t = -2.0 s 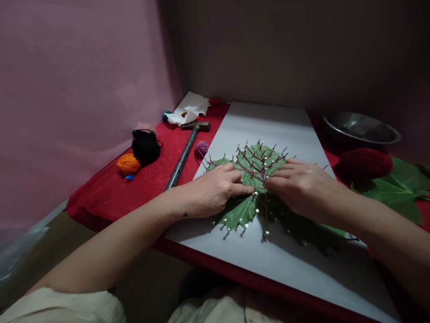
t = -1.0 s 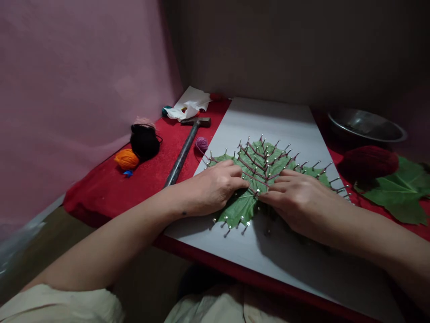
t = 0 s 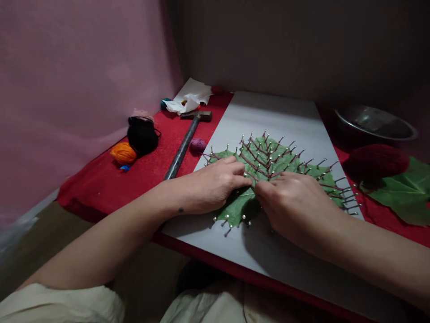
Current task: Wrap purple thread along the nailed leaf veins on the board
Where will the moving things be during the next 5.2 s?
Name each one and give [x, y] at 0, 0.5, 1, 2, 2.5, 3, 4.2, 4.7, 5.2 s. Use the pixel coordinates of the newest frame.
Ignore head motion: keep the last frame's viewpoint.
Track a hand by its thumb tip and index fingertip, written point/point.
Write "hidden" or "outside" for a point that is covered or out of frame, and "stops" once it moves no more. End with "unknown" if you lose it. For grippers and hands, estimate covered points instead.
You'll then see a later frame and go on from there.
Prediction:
purple yarn ball: [198, 146] [198, 146] [198, 146] [198, 146] [198, 146] hidden hidden [191, 161] [190, 159]
purple thread strand: [254, 184] [259, 190] [257, 191] [250, 186] [276, 181] [244, 154] hidden [197, 167] [251, 183]
left hand: [230, 184]/[248, 192] [235, 186]/[259, 192] [237, 189]/[256, 194] [232, 179]/[244, 183] [263, 177]/[263, 182] [235, 139]/[233, 144] unknown
right hand: [266, 193]/[266, 203] [276, 199]/[265, 206] [273, 202]/[264, 209] [276, 203]/[273, 213] [283, 199]/[292, 215] [276, 205]/[286, 224] [252, 200]/[262, 217] [257, 201]/[266, 220] [252, 202]/[260, 216]

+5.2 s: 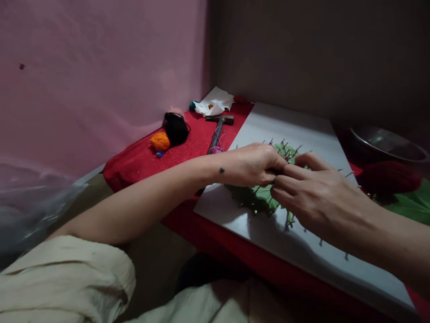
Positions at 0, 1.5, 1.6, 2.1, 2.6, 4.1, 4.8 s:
purple thread strand: [278, 174] [247, 188] [247, 188] [246, 187] [244, 187] [242, 187] [247, 178]
left hand: [270, 178]/[272, 187] [230, 185]/[228, 192] [230, 184]/[227, 192] [228, 185]/[227, 192] [228, 185]/[227, 194] [228, 185]/[226, 195] [244, 167]/[245, 172]
right hand: [279, 188]/[283, 204] [299, 186]/[281, 195] [299, 187]/[280, 195] [301, 197]/[297, 206] [285, 180]/[273, 189] [284, 184]/[277, 198] [278, 197]/[261, 198]

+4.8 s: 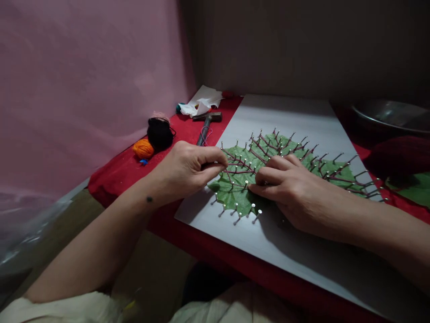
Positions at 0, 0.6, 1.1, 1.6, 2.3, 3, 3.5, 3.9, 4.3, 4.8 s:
purple thread strand: [230, 178] [245, 169] [247, 190] [228, 183] [225, 176] [246, 184] [232, 183] [230, 185] [224, 178] [225, 168]
left hand: [223, 166]/[226, 171] [241, 154]/[240, 158] [242, 205]/[235, 214] [217, 187]/[216, 195] [218, 173]/[218, 182] [238, 185]/[227, 196] [204, 180]/[219, 189] [221, 192]/[218, 192] [219, 198]/[216, 193] [219, 193]/[211, 198]
right hand: [269, 195]/[250, 197] [269, 195]/[251, 197] [274, 194]/[256, 199] [273, 196]/[260, 204] [265, 196]/[260, 204] [270, 197]/[257, 205] [269, 194]/[253, 200] [255, 188]/[239, 193] [255, 186]/[223, 174] [237, 159]/[240, 171]

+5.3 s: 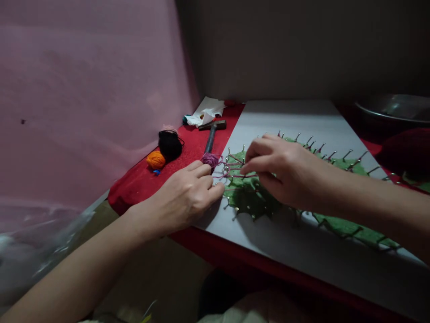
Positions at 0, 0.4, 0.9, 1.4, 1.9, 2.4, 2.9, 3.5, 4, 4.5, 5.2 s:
purple thread strand: [230, 177] [225, 184] [226, 191] [217, 189] [214, 180] [234, 181] [234, 175] [237, 178] [252, 173] [268, 168] [271, 170]
left hand: [218, 188]/[217, 192] [209, 189]/[223, 189] [209, 191]/[225, 190] [202, 194]/[215, 196] [206, 175]/[209, 184] [226, 186]/[222, 192] [232, 200]/[227, 202] [231, 199]/[239, 202] unknown
right hand: [259, 168]/[241, 177] [259, 190]/[252, 202] [258, 197]/[248, 205] [257, 198]/[244, 204] [260, 198]/[244, 206] [262, 195]/[241, 202] [246, 177]/[237, 191] [236, 184]/[215, 177] unknown

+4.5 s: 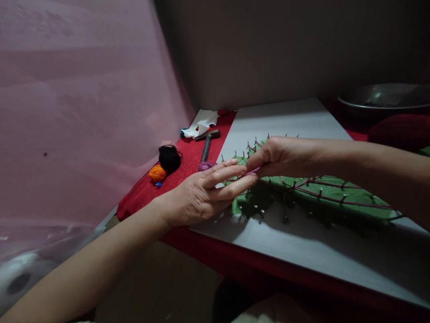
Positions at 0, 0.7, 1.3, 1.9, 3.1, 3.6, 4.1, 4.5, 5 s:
purple thread strand: [254, 170] [255, 171] [245, 178] [239, 183] [236, 178] [242, 180] [246, 183] [245, 182] [237, 185]
left hand: [228, 192]/[245, 197] [231, 191]/[248, 192] [209, 183]/[210, 179] [210, 192]/[215, 192] [222, 194]/[216, 189] [231, 194]/[232, 195] [230, 214]/[245, 200] [221, 208]/[236, 195] [219, 192]/[210, 193]
right hand: [250, 177]/[255, 185] [260, 162]/[273, 178] [254, 175]/[278, 180] [257, 183]/[280, 189] [258, 183]/[270, 192] [257, 183]/[265, 190] [258, 183]/[268, 193] [258, 175]/[274, 188] [259, 180]/[280, 191]

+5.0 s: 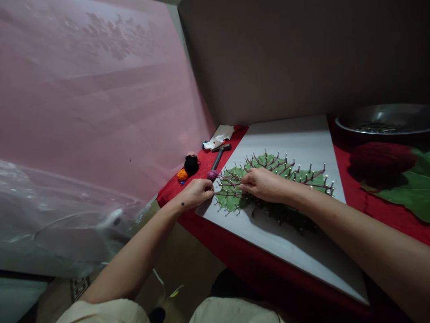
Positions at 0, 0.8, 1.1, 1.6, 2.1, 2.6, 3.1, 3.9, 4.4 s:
purple thread strand: [228, 188] [227, 193] [230, 194] [231, 193] [229, 181] [228, 176] [237, 179] [229, 185] [232, 186]
left hand: [218, 192]/[213, 192] [215, 191]/[213, 196] [218, 189]/[218, 194] [222, 192]/[225, 196] stops
right hand: [240, 187]/[251, 196] [233, 193]/[245, 202] [235, 190]/[251, 199] [232, 187]/[247, 199] [227, 174]/[239, 185] [224, 162]/[228, 171] unknown

